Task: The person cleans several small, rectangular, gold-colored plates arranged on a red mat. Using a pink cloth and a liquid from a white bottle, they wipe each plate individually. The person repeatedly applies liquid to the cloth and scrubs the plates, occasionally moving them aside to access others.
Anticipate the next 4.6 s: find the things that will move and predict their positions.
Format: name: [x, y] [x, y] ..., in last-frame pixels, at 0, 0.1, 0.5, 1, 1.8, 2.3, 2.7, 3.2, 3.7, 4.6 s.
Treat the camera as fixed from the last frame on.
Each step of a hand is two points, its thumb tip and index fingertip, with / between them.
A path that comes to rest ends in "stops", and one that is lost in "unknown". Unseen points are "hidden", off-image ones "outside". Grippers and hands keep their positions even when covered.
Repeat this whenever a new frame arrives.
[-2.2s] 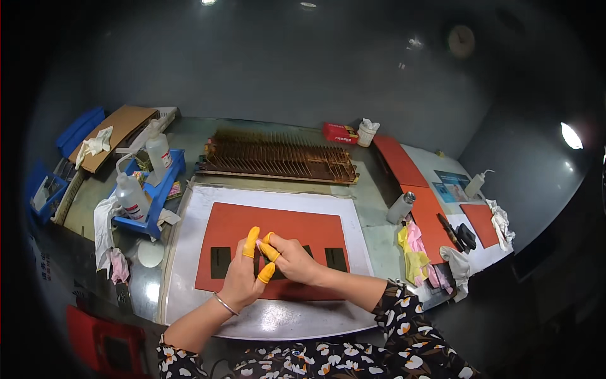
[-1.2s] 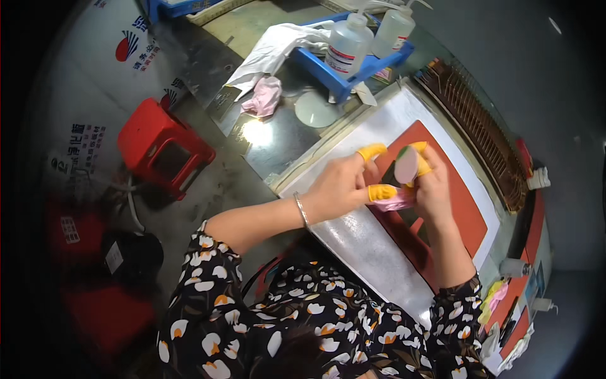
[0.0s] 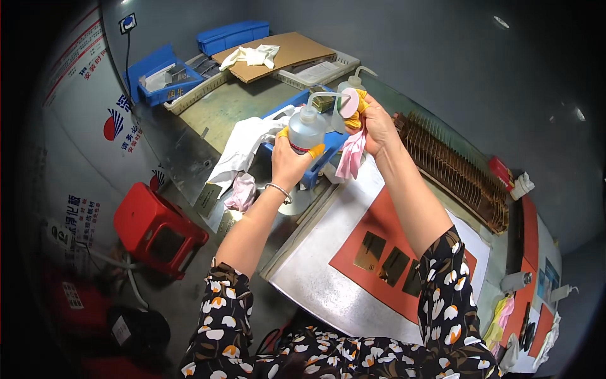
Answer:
pink cloth wrapped on a round pad: [352, 133] [351, 133] [355, 127] [359, 130] [417, 250] [417, 249] [405, 252] [427, 240] [441, 249] [446, 260]
white squeeze bottle with red label: [306, 131] [306, 131] [306, 129] [306, 126] [308, 144] stops
left hand: [321, 148]/[294, 130] [320, 148]/[294, 131] [316, 148]/[294, 133] [313, 145]/[295, 134] [338, 297]/[341, 263] [335, 294]/[339, 265] [333, 292]/[337, 267] [327, 290]/[338, 266] [323, 289]/[334, 267] [322, 287]/[334, 266]
right hand: [353, 95]/[347, 92] [353, 94]/[347, 92] [353, 99]/[347, 90] [356, 91]/[351, 97] [373, 240]/[376, 237] [366, 233]/[371, 233] [360, 258]/[362, 252] [381, 254]/[381, 251] [394, 252]/[397, 252] [395, 268]/[399, 268]

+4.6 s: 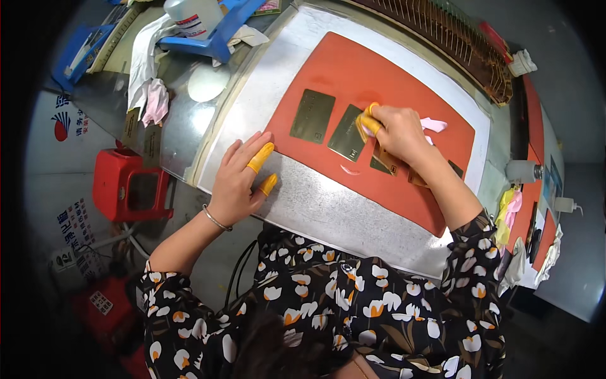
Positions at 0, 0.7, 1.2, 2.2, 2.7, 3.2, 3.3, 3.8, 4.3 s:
pink cloth wrapped on a round pad: [431, 126] [448, 129] [449, 127] [431, 145] [444, 157] [428, 163] [434, 185] [426, 168] [459, 178]
right hand: [361, 138]/[367, 137] [388, 121]/[388, 119] [385, 130]/[387, 129] [378, 158]/[381, 156] [392, 163]/[395, 160] [375, 184]/[377, 181] [389, 213]/[388, 212] [425, 175]/[430, 171] [412, 159]/[415, 158]

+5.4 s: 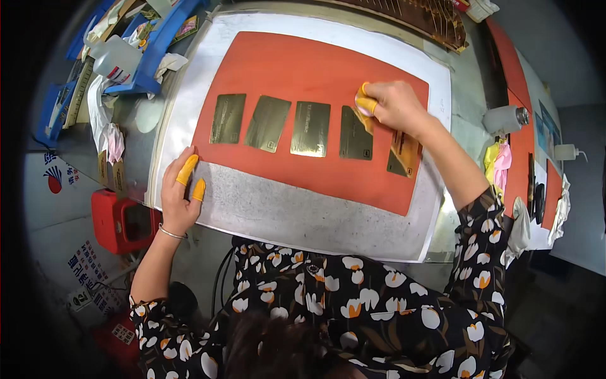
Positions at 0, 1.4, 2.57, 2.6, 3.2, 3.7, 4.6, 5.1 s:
pink cloth wrapped on a round pad: [363, 104] [419, 144] [400, 165] [382, 162] [382, 151] [395, 154] [327, 147] [329, 142]
left hand: [197, 183]/[195, 157] [198, 180]/[196, 157] [211, 166]/[204, 138] [215, 163]/[208, 135] [209, 184]/[198, 151] [212, 184]/[200, 156] [217, 191]/[207, 161] [217, 192]/[207, 162]
right hand: [360, 110]/[363, 108] [354, 153]/[360, 150] [398, 157]/[404, 154] [382, 157]/[388, 153] [310, 140]/[317, 137] [312, 135]/[317, 132] [265, 136]/[274, 131] [268, 133]/[273, 130]

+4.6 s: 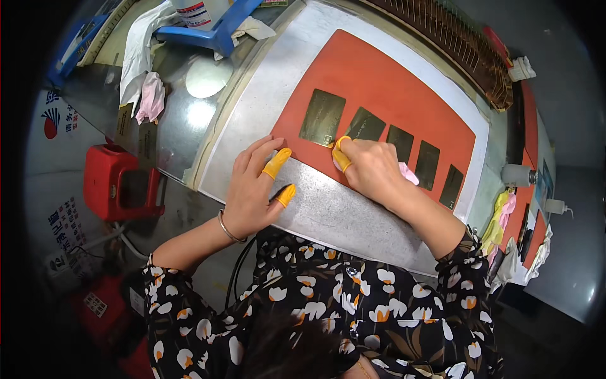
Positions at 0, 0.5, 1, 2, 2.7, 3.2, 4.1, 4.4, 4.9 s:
pink cloth wrapped on a round pad: [407, 173] [413, 170] [330, 91] outside outside outside [442, 196] [473, 198] [483, 192]
white squeeze bottle with red label: [200, 9] [200, 9] [200, 9] outside outside outside outside stops
left hand: [285, 187]/[289, 153] [287, 188]/[289, 154] [288, 188]/[288, 154] [219, 0]/[200, 0] outside outside [281, 115]/[279, 88] [278, 114]/[277, 91] [276, 112]/[275, 89]
right hand: [349, 144]/[358, 142] [354, 142]/[359, 141] [323, 98]/[330, 95] outside outside outside [446, 195]/[447, 195] [442, 181]/[444, 179] [440, 182]/[445, 182]

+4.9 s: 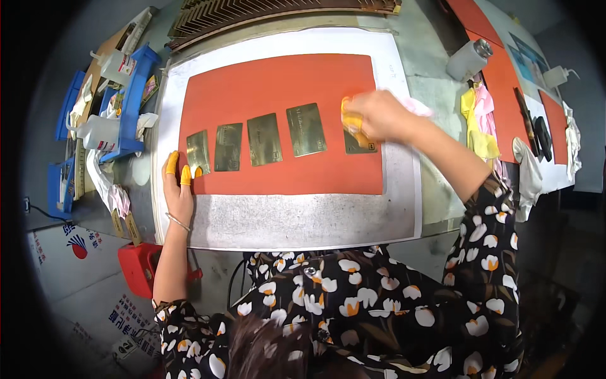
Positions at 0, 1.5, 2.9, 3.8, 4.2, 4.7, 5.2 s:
pink cloth wrapped on a round pad: [415, 108] [417, 151] [416, 147] [415, 23] [428, 33] [451, 66] [452, 156]
gold rectangular plate: [306, 130] [311, 138] outside hidden hidden hidden hidden
left hand: [183, 169]/[176, 154] [304, 159]/[296, 109] outside [164, 53]/[168, 54] [159, 56]/[164, 55] [166, 84]/[154, 75] [235, 177]/[223, 120]
right hand: [350, 131]/[356, 128] [406, 147]/[407, 149] [414, 144]/[412, 142] [421, 5]/[417, 4] [434, 11]/[430, 10] [466, 37]/[460, 37] [458, 115]/[454, 111]

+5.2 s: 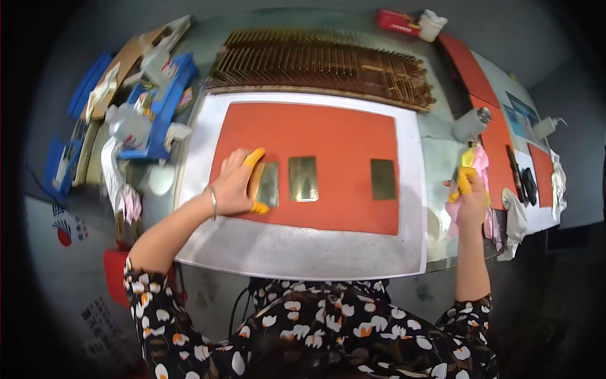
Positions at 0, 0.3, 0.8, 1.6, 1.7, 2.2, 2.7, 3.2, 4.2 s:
pink cloth wrapped on a round pad: [454, 207] [435, 193] [436, 195] [437, 194] [436, 192] [436, 196] [438, 198] [444, 195] [436, 194]
gold rectangular plate: [234, 179] [234, 179] [234, 179] [234, 179] [234, 179] [234, 179] [234, 179] [241, 182] [364, 64]
gold rectangular plate: [266, 184] [278, 164] [384, 68] hidden hidden hidden hidden hidden hidden
gold rectangular plate: [303, 179] [303, 179] [303, 179] [305, 179] [307, 185] [366, 77] hidden hidden hidden
left hand: [264, 207]/[262, 152] [269, 185]/[277, 121] [377, 86]/[382, 51] [301, 210]/[298, 152] [303, 211]/[297, 159] [363, 101]/[361, 54] [361, 102]/[365, 55] [238, 203]/[231, 159] [356, 78]/[362, 41]
right hand: [461, 174]/[457, 170] [440, 164]/[437, 166] [437, 169]/[434, 171] [440, 166]/[438, 164] [439, 165]/[438, 164] [438, 167]/[436, 166] [441, 168]/[438, 166] [448, 166]/[446, 164] [435, 169]/[433, 169]

